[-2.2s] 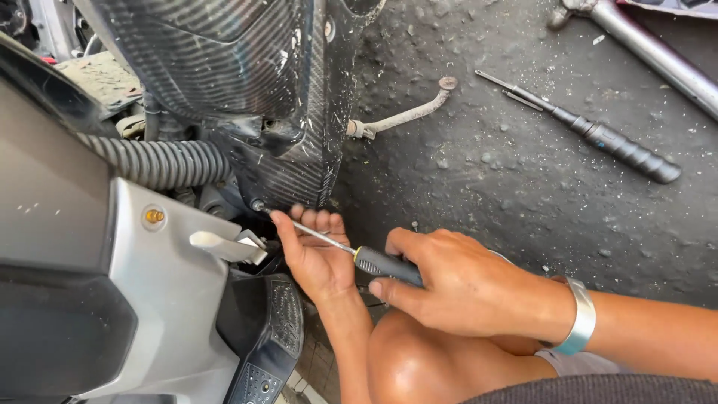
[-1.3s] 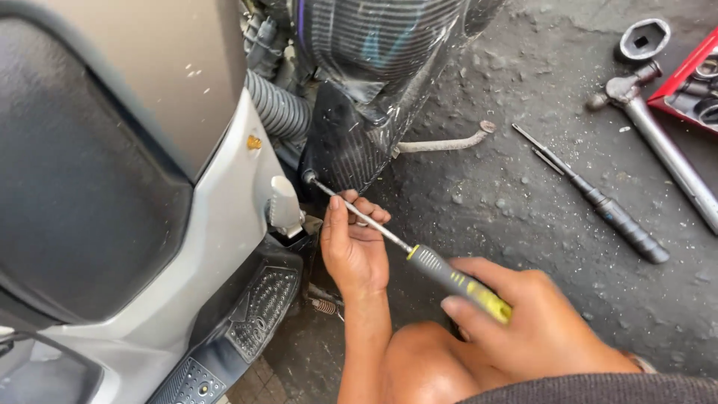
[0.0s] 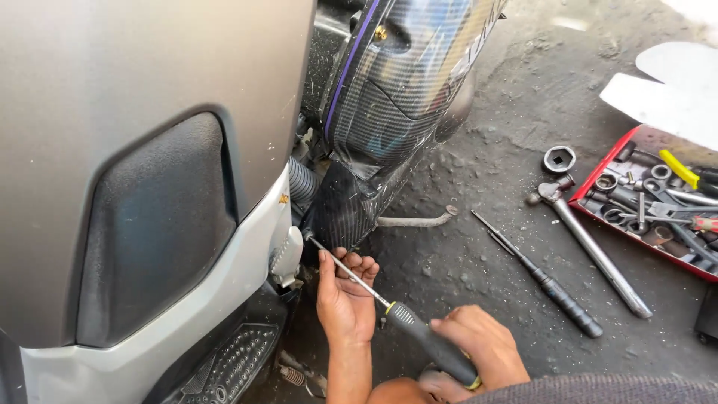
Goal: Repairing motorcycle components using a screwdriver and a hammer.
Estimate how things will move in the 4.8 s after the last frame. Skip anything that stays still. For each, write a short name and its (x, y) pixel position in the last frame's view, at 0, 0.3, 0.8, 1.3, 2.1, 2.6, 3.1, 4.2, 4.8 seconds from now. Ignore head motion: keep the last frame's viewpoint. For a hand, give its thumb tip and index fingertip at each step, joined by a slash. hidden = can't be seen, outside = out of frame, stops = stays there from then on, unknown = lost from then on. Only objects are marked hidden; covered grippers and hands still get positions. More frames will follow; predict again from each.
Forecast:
black and yellow screwdriver: (398, 313) (399, 306) (399, 314) (397, 315) (401, 313) (407, 302) (404, 310) (420, 302) (488, 253)
left hand: (322, 255)/(341, 253) (327, 252)/(339, 259) (322, 259)/(337, 248) (326, 259)/(347, 249) (338, 257)/(353, 256) (342, 257)/(361, 253) (340, 259)/(350, 258) (318, 257)/(319, 256) (317, 220)/(332, 237)
right hand: (423, 375)/(433, 323) (451, 377)/(436, 323) (434, 390)/(432, 329) (428, 372)/(429, 336) (430, 363)/(413, 313) (429, 335)/(426, 303) (418, 361)/(420, 306) (436, 334)/(433, 301) (506, 268)/(502, 256)

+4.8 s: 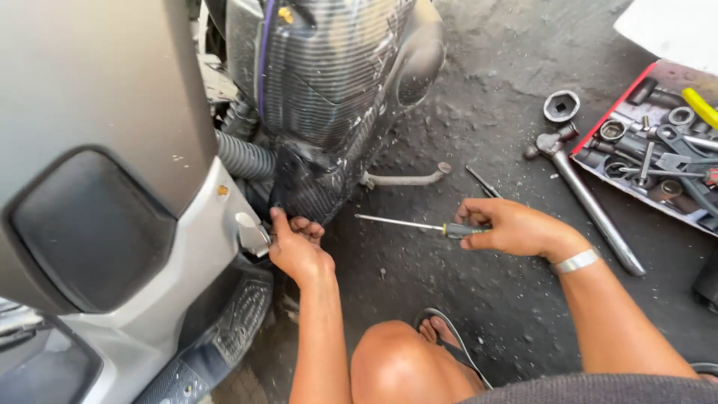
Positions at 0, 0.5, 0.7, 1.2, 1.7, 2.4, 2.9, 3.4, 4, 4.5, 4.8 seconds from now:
black and yellow screwdriver: (445, 229) (480, 263) (471, 294) (460, 272) (455, 276) (449, 284) (444, 254) (525, 249) (369, 322) (350, 300) (347, 297)
small metal screw: hidden hidden hidden hidden hidden hidden (330, 304) hidden hidden (315, 296) (315, 296)
left hand: (274, 206)/(291, 220) (274, 215)/(283, 226) (279, 215)/(288, 223) (277, 216)/(283, 229) (275, 216)/(282, 229) (277, 212)/(283, 231) (340, 307)/(332, 300) (373, 270)/(369, 269) (333, 296)/(334, 279) (313, 265)/(308, 252) (312, 259)/(309, 249)
right hand: (460, 244)/(461, 231) (501, 281)/(491, 248) (500, 312)/(490, 283) (479, 281)/(477, 262) (473, 285)/(472, 268) (467, 291)/(466, 276) (456, 264)/(465, 246) (548, 263)/(552, 245) (383, 326)/(387, 335) (361, 300)/(355, 315) (362, 290)/(344, 317)

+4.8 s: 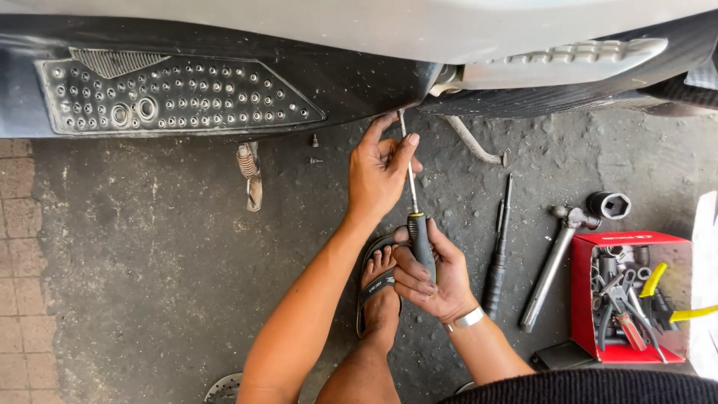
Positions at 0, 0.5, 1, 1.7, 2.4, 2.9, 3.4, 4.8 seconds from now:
black and yellow screwdriver: (416, 217) (408, 212) (402, 210) (408, 217) (416, 217) (417, 216) (414, 215) (407, 217)
left hand: (414, 138)/(404, 118) (414, 139)/(411, 147) (417, 134)/(421, 147) (403, 130)/(429, 136) (415, 129)/(431, 140) (405, 122)/(431, 134) stops
right hand: (434, 222)/(397, 234) (426, 212)/(397, 215) (388, 207)/(391, 211) (403, 240)/(406, 261) (437, 232)/(390, 254) (430, 245)/(404, 274) (402, 252)/(418, 261) (420, 253)/(380, 262)

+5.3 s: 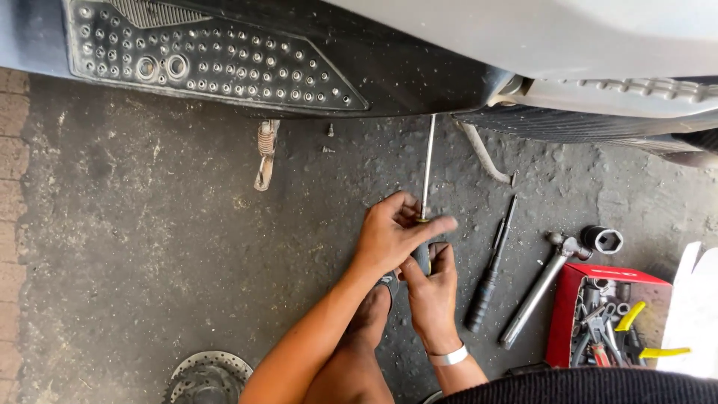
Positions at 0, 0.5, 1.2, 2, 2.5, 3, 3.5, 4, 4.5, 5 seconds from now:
black and yellow screwdriver: (423, 218) (425, 219) (413, 218) (428, 221) (444, 225) (431, 221) (442, 221) (448, 220) (477, 321) (576, 331)
left hand: (453, 225)/(427, 224) (427, 230)/(437, 208) (420, 233)/(432, 213) (433, 236)/(431, 228) (433, 229)/(432, 221) (445, 173)/(431, 186) (448, 169)/(438, 179) (456, 112)/(449, 116) (379, 163)/(374, 170) (477, 245)/(469, 237)
right hand: (404, 259)/(423, 264) (408, 266)/(412, 264) (424, 269)/(393, 260) (413, 272)/(414, 260) (436, 255)/(426, 246) (429, 232)/(425, 223) (431, 202)/(435, 204) (428, 189)/(439, 199) (433, 294)/(439, 305) (469, 294)/(459, 303)

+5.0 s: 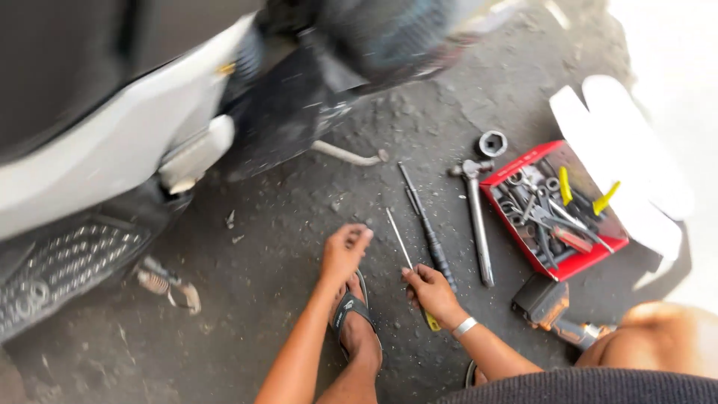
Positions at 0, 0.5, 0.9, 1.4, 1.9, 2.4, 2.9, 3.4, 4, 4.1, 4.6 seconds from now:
black and yellow screwdriver: (413, 273) (447, 246) (465, 248) stops
steel ball-peen hammer: (478, 219) (478, 219) (478, 207) (470, 207) (474, 205) (480, 183) (447, 192) (431, 188) (441, 170) stops
short metal punch bit: (411, 200) (411, 200) (411, 199) (426, 203) (451, 149) (446, 114) (436, 88) (440, 81) (439, 80) (438, 81) (444, 80)
left hand: (371, 233)/(367, 229) (417, 211)/(412, 211) (418, 197)/(408, 200) (431, 193)/(423, 197) (459, 138)/(458, 138) (465, 120)/(460, 113) (456, 85)/(446, 86) (457, 76)/(450, 79) (454, 78)/(449, 78) (454, 78)/(448, 80) (460, 76)/(455, 79)
right hand: (404, 271)/(404, 284) (444, 248)/(447, 247) (481, 233)/(496, 229) (476, 232)/(488, 230) (477, 228)/(491, 222) (487, 179)/(478, 201) (464, 187)/(453, 198) (455, 180)/(434, 192) (470, 166)/(443, 177) (471, 165)/(444, 176) (477, 163)/(449, 175)

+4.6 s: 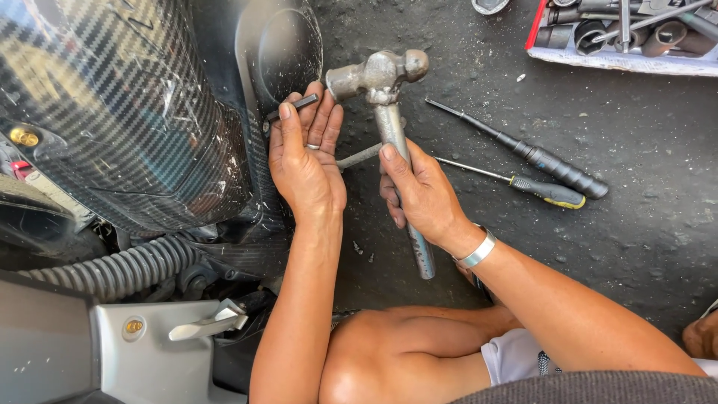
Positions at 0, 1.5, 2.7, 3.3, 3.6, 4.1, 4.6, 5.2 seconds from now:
steel ball-peen hammer: (395, 147) (402, 140) (390, 143) (405, 125) (407, 133) (389, 140) (406, 121) (404, 131)
right hand: (387, 145)/(381, 174) (389, 141)/(384, 166) (376, 142)/(383, 170) (398, 123)/(395, 155) (397, 126)/(397, 155) (374, 138)/(378, 167) (392, 123)/(393, 152) (390, 132)/(399, 157)

